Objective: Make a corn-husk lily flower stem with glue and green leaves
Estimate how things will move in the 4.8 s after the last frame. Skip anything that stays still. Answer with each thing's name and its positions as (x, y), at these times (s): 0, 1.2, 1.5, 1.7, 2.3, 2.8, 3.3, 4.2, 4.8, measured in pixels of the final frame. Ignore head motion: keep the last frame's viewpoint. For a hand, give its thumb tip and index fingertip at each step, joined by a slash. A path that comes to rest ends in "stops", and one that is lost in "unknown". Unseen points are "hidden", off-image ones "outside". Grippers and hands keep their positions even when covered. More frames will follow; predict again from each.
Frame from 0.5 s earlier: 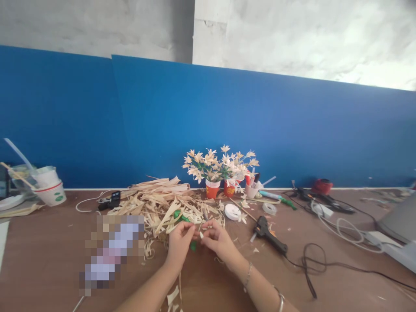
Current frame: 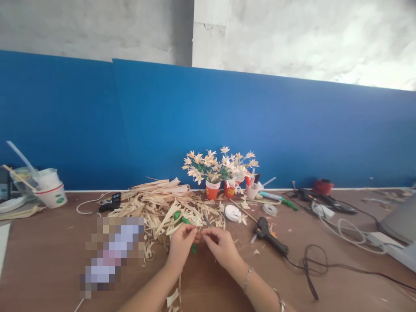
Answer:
left hand: (198, 229)/(197, 231) (201, 234)/(201, 236) (201, 234)/(201, 237) (202, 235)/(201, 237) (203, 233)/(200, 236) (204, 236)/(202, 238) (203, 236)/(201, 240) (199, 240)/(200, 242) (199, 236)/(198, 239)
right hand: (205, 236)/(200, 236) (207, 233)/(205, 237) (208, 233)/(206, 236) (208, 232)/(206, 237) (212, 232)/(208, 228) (206, 231)/(210, 239) (205, 233)/(208, 241) (203, 236)/(203, 242) (211, 238)/(209, 235)

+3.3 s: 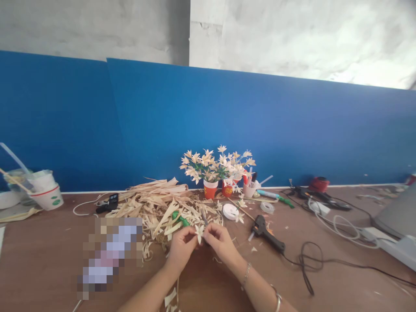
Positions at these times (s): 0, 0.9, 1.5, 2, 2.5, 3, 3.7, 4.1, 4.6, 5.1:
black-handled scissors: (207, 228) (207, 228) (207, 228) (207, 228) (207, 228) (208, 232) (211, 227) (214, 230) (206, 238) (206, 242)
corn-husk lily flower: (200, 233) (196, 232) (197, 231) (197, 232) (198, 231) (192, 228) (186, 221) (184, 219) (186, 221) (188, 221)
left hand: (201, 235)/(199, 239) (197, 239)/(198, 241) (197, 235)/(196, 238) (198, 236)/(196, 240) (199, 235)/(195, 241) (195, 229)/(192, 234) (191, 224)/(189, 227) (187, 222)/(187, 221) (185, 225)/(184, 228) (186, 226)/(186, 229)
right hand: (203, 232)/(206, 239) (201, 235)/(201, 241) (208, 236)/(207, 234) (204, 236)/(201, 238) (205, 236)/(202, 233) (214, 232)/(213, 233) (216, 235)/(210, 222) (214, 238)/(208, 226) (213, 244)/(203, 237) (210, 245)/(206, 246)

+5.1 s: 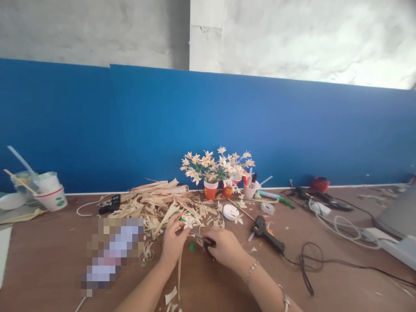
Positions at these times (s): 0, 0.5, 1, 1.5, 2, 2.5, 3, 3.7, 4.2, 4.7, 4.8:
black-handled scissors: (206, 242) (204, 244) (205, 252) stops
corn-husk lily flower: (189, 222) (190, 224) (194, 226) (201, 234) (209, 226) (198, 229) (196, 227) (201, 240) (188, 226) (198, 227) (200, 229)
left hand: (187, 227)/(187, 230) (188, 228)/(190, 230) (189, 230)/(191, 232) (197, 238)/(201, 241) (197, 235)/(199, 238) (198, 232)/(198, 236) (201, 234)/(204, 229) (204, 247)/(208, 243) (187, 224)/(184, 232) (200, 232)/(197, 239) (201, 235)/(199, 240)
right hand: (211, 245)/(207, 247) (208, 254)/(209, 243) (208, 237)/(203, 233) (204, 236)/(203, 233) (210, 226)/(212, 230) (211, 221)/(202, 222) (226, 211)/(204, 211) (222, 219)/(202, 214) (227, 210)/(210, 211) (204, 228)/(204, 232) (204, 229)/(206, 234)

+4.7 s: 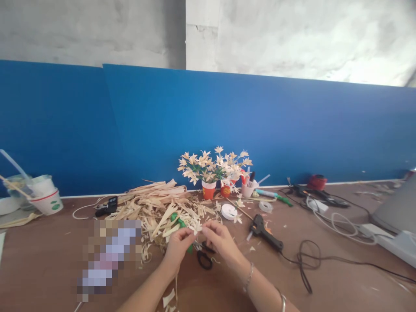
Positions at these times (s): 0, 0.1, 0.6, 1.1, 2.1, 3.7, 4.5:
corn-husk lily flower: (196, 228) (198, 230) (236, 206) (244, 192) hidden (193, 227) (183, 222)
left hand: (198, 233)/(196, 240) (200, 235)/(198, 241) (201, 239)/(202, 241) (201, 243)/(206, 233) (194, 236)/(196, 219) (188, 229)/(186, 224) (189, 226)/(187, 232)
right hand: (202, 228)/(202, 232) (202, 229)/(204, 235) (237, 207)/(233, 206) (234, 204)/(232, 207) (226, 230)/(219, 230) (196, 230)/(187, 226) (224, 221)/(216, 222)

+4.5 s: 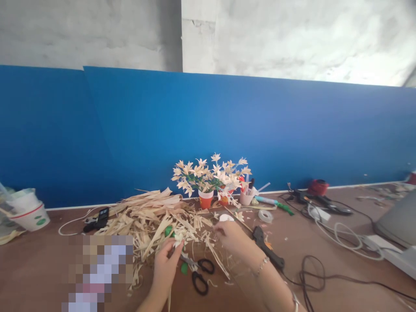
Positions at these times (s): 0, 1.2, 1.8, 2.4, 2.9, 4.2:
thin corn-husk strip: hidden hidden (212, 225) (192, 237) (187, 243) (184, 245)
left hand: (183, 242)/(183, 247) (182, 242)/(181, 246) (183, 242)/(181, 246) (182, 241)/(184, 240) (185, 244)/(186, 249) (177, 239)/(175, 239)
right hand: (221, 234)/(213, 234) (221, 235)/(215, 235) (215, 231)/(211, 233) (194, 235)/(191, 235) (185, 243)/(189, 250) (188, 245)/(182, 249)

